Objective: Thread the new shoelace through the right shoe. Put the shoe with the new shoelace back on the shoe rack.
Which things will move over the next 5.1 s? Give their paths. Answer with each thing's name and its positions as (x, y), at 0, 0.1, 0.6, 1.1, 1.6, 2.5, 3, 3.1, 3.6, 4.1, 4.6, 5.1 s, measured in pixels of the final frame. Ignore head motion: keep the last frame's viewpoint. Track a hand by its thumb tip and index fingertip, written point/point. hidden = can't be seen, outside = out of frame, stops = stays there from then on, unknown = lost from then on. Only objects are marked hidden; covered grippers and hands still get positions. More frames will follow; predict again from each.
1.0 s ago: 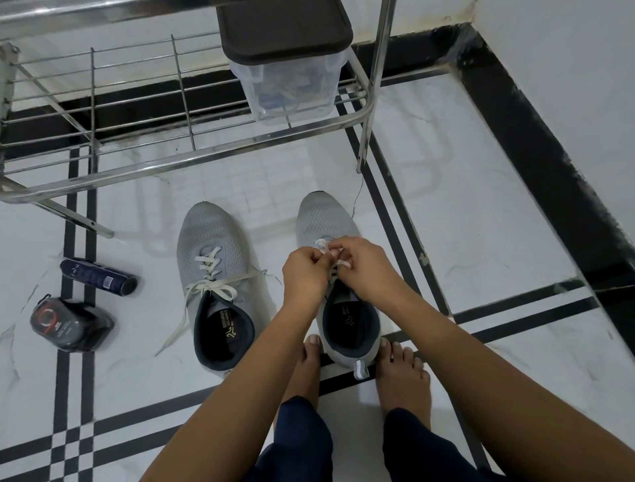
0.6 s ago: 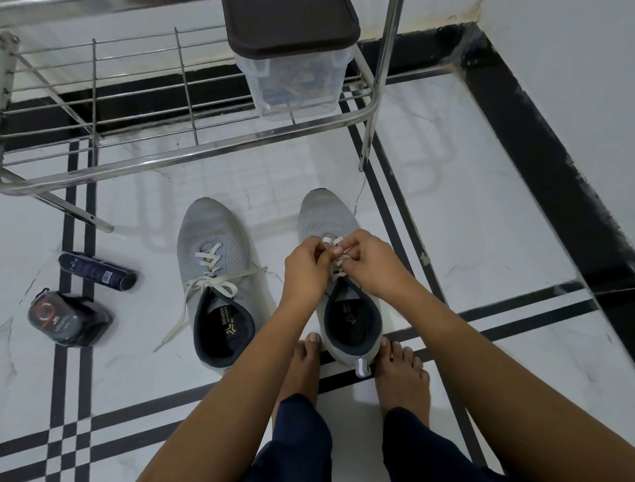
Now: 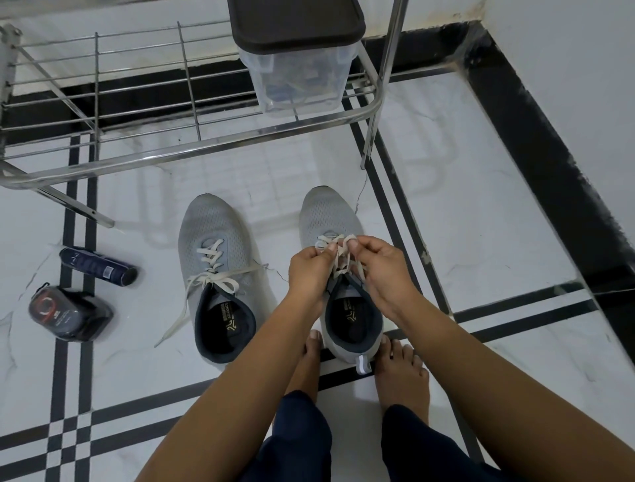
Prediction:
grey sneaker (right foot): (342, 280) (342, 280) (342, 280) (342, 280) (323, 275) (288, 263) (288, 245) (293, 242) (279, 203) hidden outside outside
grey sneaker (left foot): (217, 279) (217, 279) (217, 279) (217, 279) (217, 279) (220, 283) (227, 277) (234, 279) (169, 320) hidden outside outside
white shoelace: (340, 256) (341, 258) (336, 266) (338, 267) (319, 262) (285, 250) (287, 245) (292, 243) (276, 202) hidden outside outside
left hand: (336, 245)/(342, 253) (328, 250)/(332, 259) (308, 254)/(324, 259) (311, 255)/(325, 263) (310, 281)/(309, 280) (223, 312)/(201, 285) (213, 300)/(213, 293) (217, 299)/(219, 295) (97, 381)/(119, 379) unknown
right hand: (347, 243)/(339, 242) (360, 240)/(350, 241) (365, 248)/(362, 246) (373, 256)/(365, 256) (346, 268)/(339, 275) (298, 282)/(311, 280) (312, 277)/(315, 273) (324, 277)/(323, 270) (382, 283)/(427, 274) unknown

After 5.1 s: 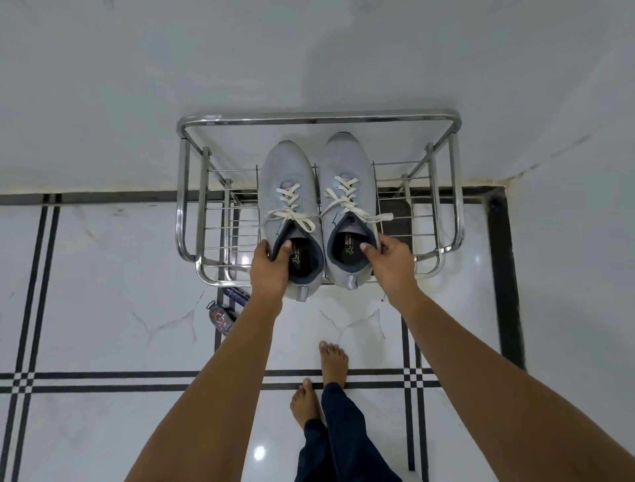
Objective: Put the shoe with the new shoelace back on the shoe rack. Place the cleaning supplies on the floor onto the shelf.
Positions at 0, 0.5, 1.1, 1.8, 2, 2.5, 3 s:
grey sneaker (left foot): (291, 217) (292, 265) (292, 265) (292, 265) (292, 265) (292, 265) hidden
dark blue spray bottle: (237, 295) (237, 295) (235, 294) (223, 303) (162, 299) outside hidden
black shoe polish sponge case: (221, 318) (221, 318) (223, 315) (200, 323) (134, 327) outside hidden
left hand: (287, 240)/(280, 241) (257, 328)/(253, 323) (217, 323)/(217, 324) (189, 329)/(175, 336) (85, 350)/(65, 355) unknown
right hand: (362, 244)/(359, 246) (297, 320)/(306, 310) (223, 312)/(231, 303) (194, 322)/(200, 313) (91, 339)/(104, 322) unknown

